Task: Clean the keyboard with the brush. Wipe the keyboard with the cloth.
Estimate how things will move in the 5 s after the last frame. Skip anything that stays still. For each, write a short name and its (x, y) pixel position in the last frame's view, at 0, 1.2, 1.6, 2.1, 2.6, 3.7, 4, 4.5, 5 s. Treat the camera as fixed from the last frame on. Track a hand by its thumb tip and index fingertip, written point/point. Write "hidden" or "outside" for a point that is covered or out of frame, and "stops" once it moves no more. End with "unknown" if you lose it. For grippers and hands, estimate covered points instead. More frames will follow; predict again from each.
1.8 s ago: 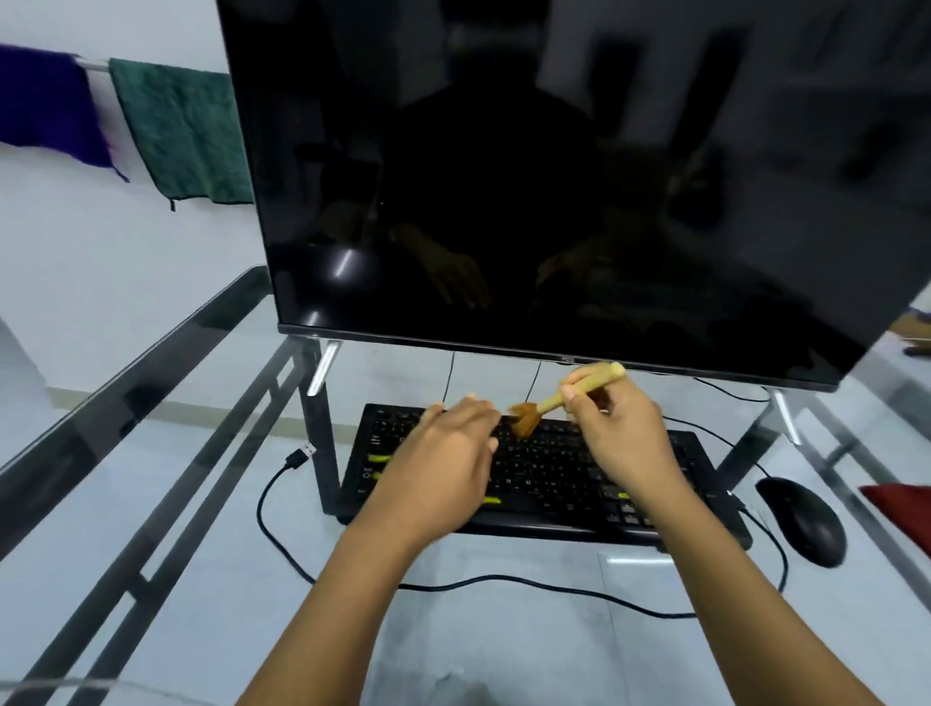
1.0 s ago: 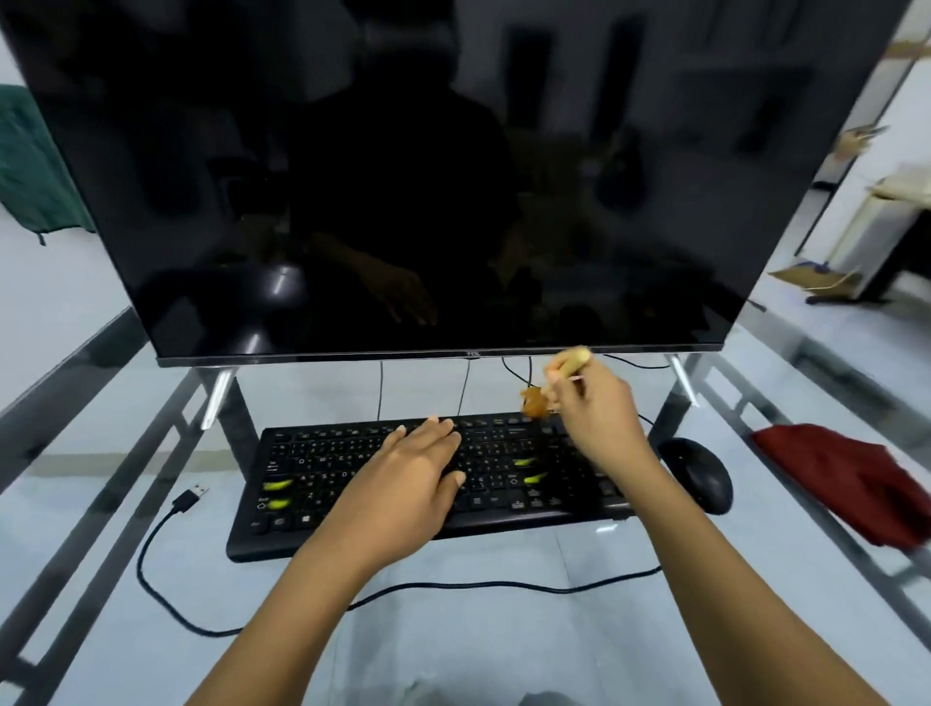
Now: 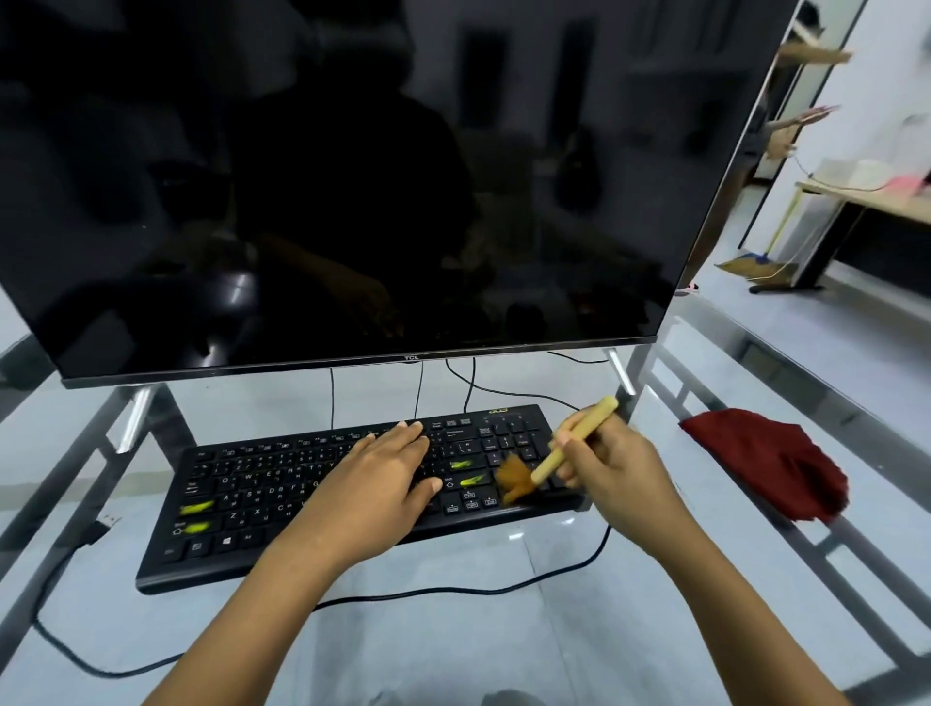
small brush with yellow handle: (559, 454) (671, 469) stops
dark red cloth: (771, 459) (766, 447) (765, 453) (506, 429) (504, 466) (491, 448) (474, 463) (521, 432) (476, 488)
left hand: (442, 472)/(433, 420) (678, 428)/(658, 411) (642, 423)/(619, 394) (452, 497)/(405, 407) (455, 517)/(405, 415) stops
right hand: (563, 430)/(559, 435) (727, 434)/(735, 415) (725, 441)/(723, 422) (507, 423)/(495, 402) (442, 469)/(436, 442) (470, 409)/(467, 399) (440, 434)/(433, 419) (512, 400)/(517, 395) (448, 506)/(429, 477)

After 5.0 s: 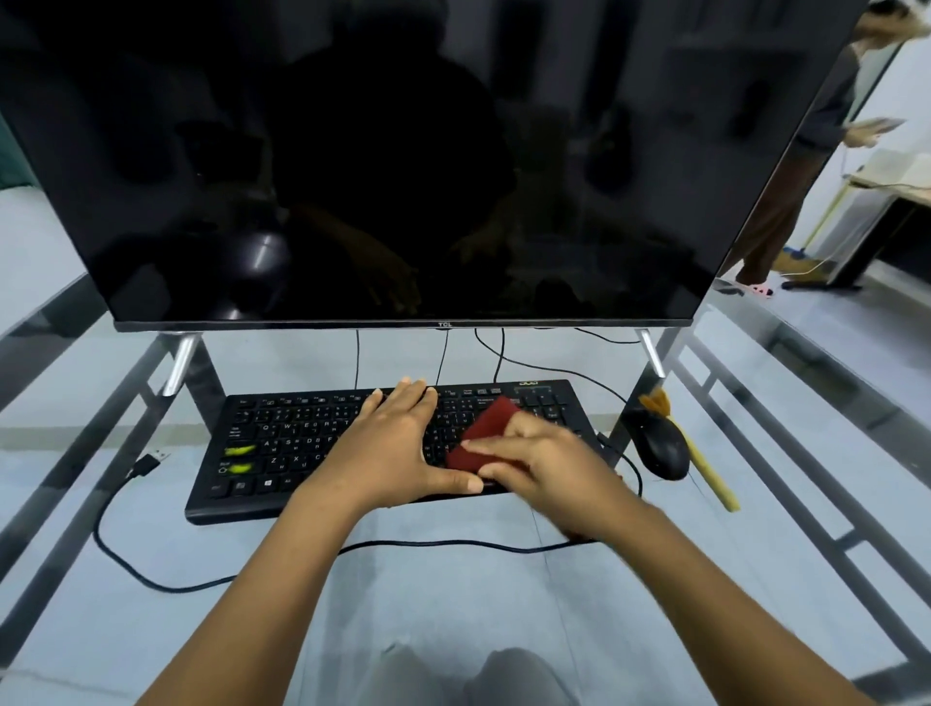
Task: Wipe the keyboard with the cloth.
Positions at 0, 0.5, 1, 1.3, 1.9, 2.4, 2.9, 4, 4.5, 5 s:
dark red cloth: (509, 450) (581, 434) (521, 436) (521, 430) (517, 441) (547, 453) (485, 447) (377, 468) (436, 449) (387, 466)
left hand: (483, 482)/(436, 380) (483, 481)/(435, 378) (483, 484)/(435, 379) (484, 481)/(436, 377) (484, 479)/(436, 378) (465, 482)/(424, 372) (383, 489)/(343, 378) (227, 411)/(250, 386) stops
right hand: (480, 466)/(462, 437) (555, 413)/(556, 394) (494, 396)/(492, 387) (488, 388)/(491, 390) (478, 423)/(473, 404) (506, 420)/(497, 398) (445, 403)/(447, 389) (322, 445)/(314, 422) (392, 432)/(379, 408) (334, 421)/(330, 404)

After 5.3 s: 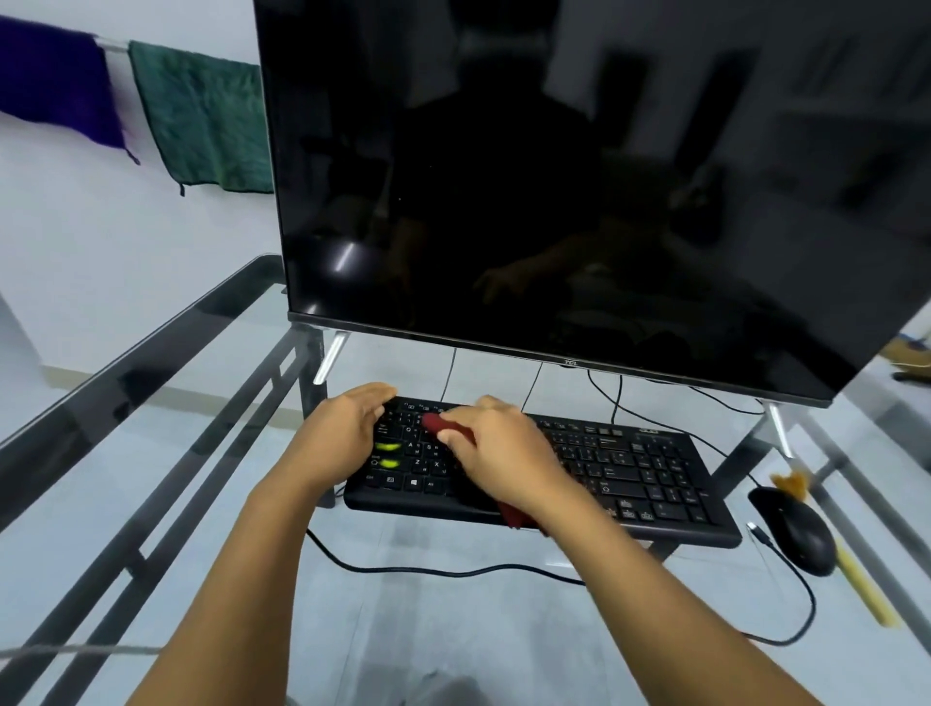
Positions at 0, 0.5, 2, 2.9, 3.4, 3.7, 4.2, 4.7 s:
dark red cloth: (477, 466) (500, 456) (433, 483) (533, 512) (533, 472) (462, 467) (471, 452) (502, 473)
left hand: (372, 406)/(393, 385) (376, 407)/(393, 387) (378, 408)/(394, 391) (380, 408)/(396, 390) (378, 410)/(397, 390) (382, 408)/(397, 371) (378, 403)/(393, 351) (378, 402)/(393, 371)
right hand: (445, 425)/(442, 417) (462, 393)/(456, 381) (378, 435)/(359, 419) (487, 499)/(463, 474) (501, 399)/(506, 398) (428, 406)/(435, 407) (438, 383)/(440, 391) (465, 415)/(453, 405)

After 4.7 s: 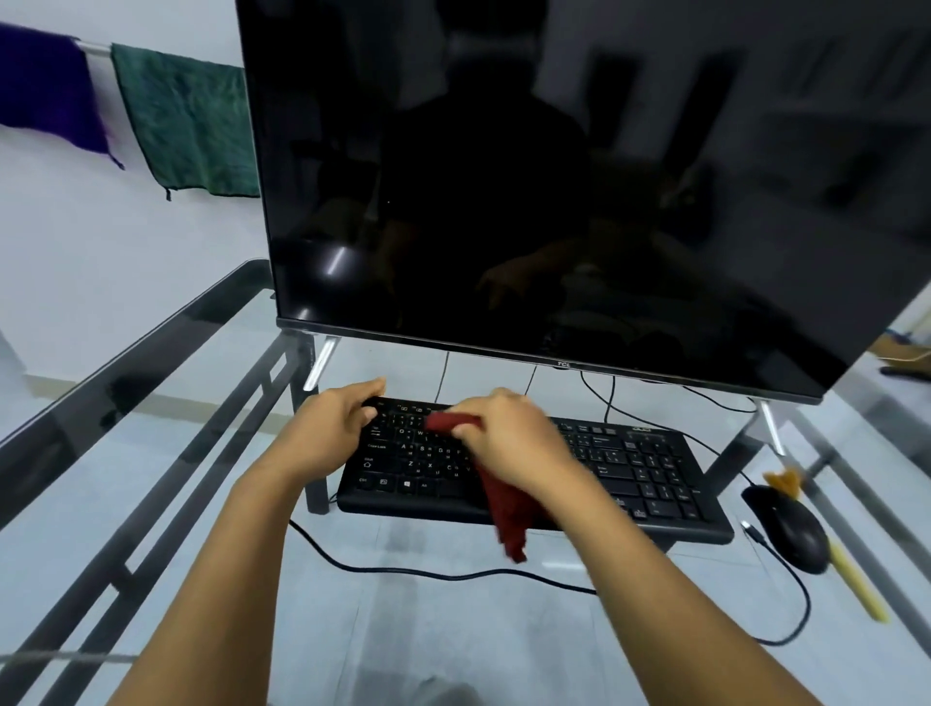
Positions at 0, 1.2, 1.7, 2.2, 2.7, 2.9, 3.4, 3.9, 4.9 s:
dark red cloth: (495, 477) (613, 476) (619, 496) (660, 469) (648, 508) (670, 501) (624, 510) (647, 484) (630, 509)
left hand: (368, 408)/(383, 376) (505, 455)/(489, 404) (568, 474)/(549, 418) stops
right hand: (457, 420)/(445, 409) (585, 417)/(583, 409) (607, 452)/(601, 427) (667, 429)/(665, 409) (641, 467)/(633, 437) (670, 459)/(672, 424) (614, 465)/(614, 445) (635, 429)/(633, 416) (613, 460)/(609, 435)

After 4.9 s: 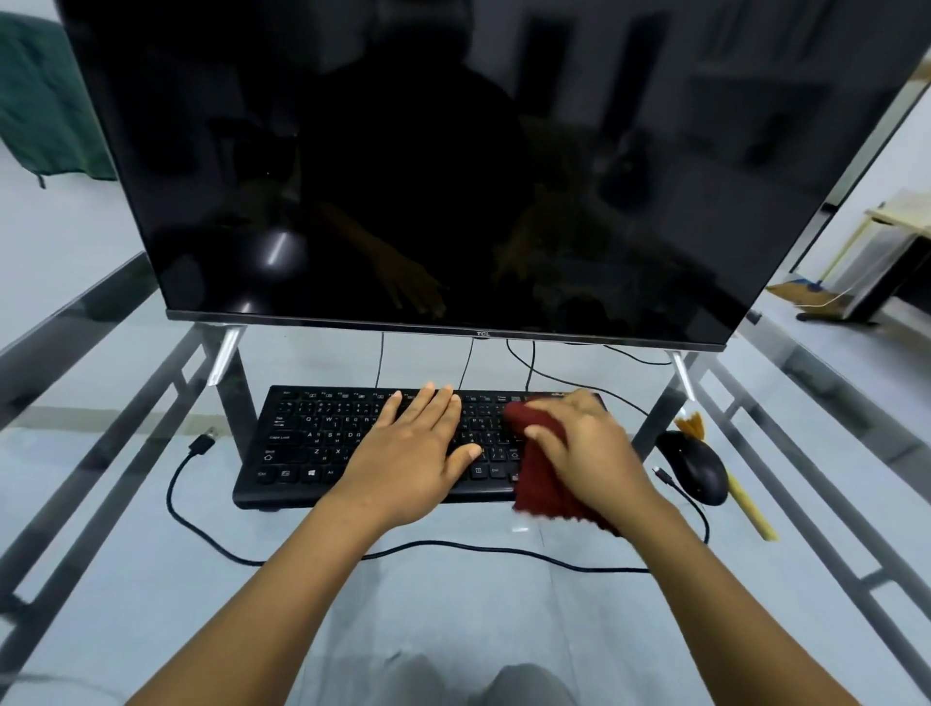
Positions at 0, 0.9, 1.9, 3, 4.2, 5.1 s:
dark red cloth: (548, 467) (497, 442) (445, 446) (325, 446) (347, 450) (402, 481)
left hand: (477, 443)/(461, 387) (308, 410)/(298, 367) (300, 406)/(297, 368) (275, 381)/(271, 345) (261, 407)/(280, 370) (260, 410)/(283, 372)
right hand: (529, 423)/(527, 399) (487, 396)/(487, 385) (428, 387)/(432, 378) (283, 406)/(278, 395) (324, 404)/(315, 386) (360, 458)/(343, 436)

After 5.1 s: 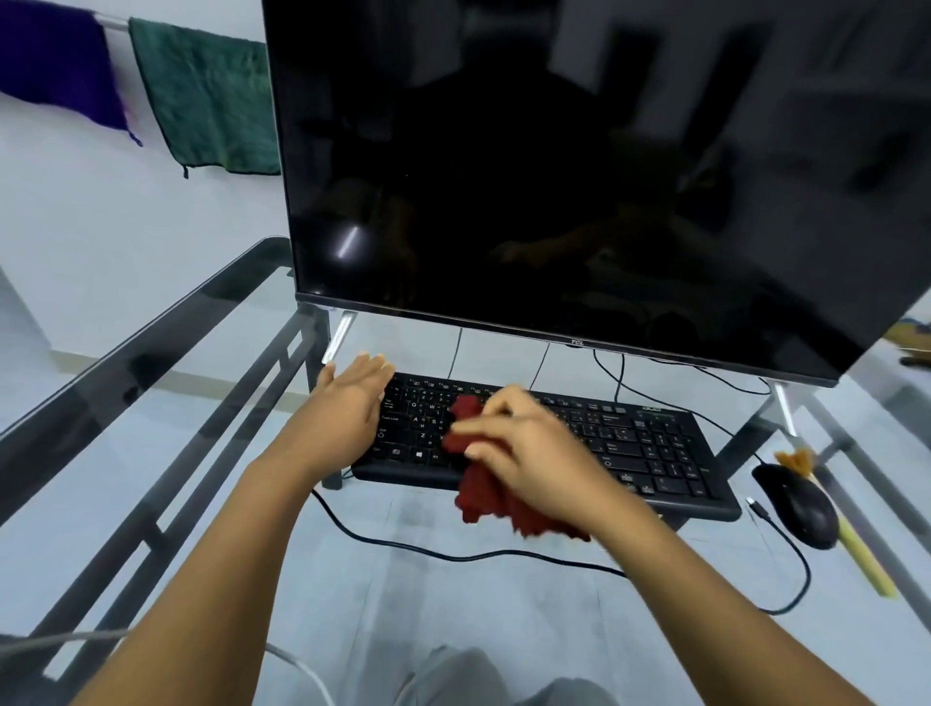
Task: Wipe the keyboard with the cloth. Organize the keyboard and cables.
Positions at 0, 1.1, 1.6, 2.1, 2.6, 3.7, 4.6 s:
dark red cloth: (502, 475) (573, 474) (650, 461) (665, 461) (629, 459) (888, 533) (863, 524)
left hand: (372, 391)/(391, 359) (518, 436)/(510, 389) (517, 438)/(508, 391) (516, 438)/(506, 392) (700, 406)/(702, 386) outside (774, 416)/(728, 366)
right hand: (465, 446)/(448, 424) (567, 433)/(558, 407) (663, 400)/(663, 387) (686, 426)/(682, 406) (693, 402)/(683, 386) outside (816, 438)/(822, 404)

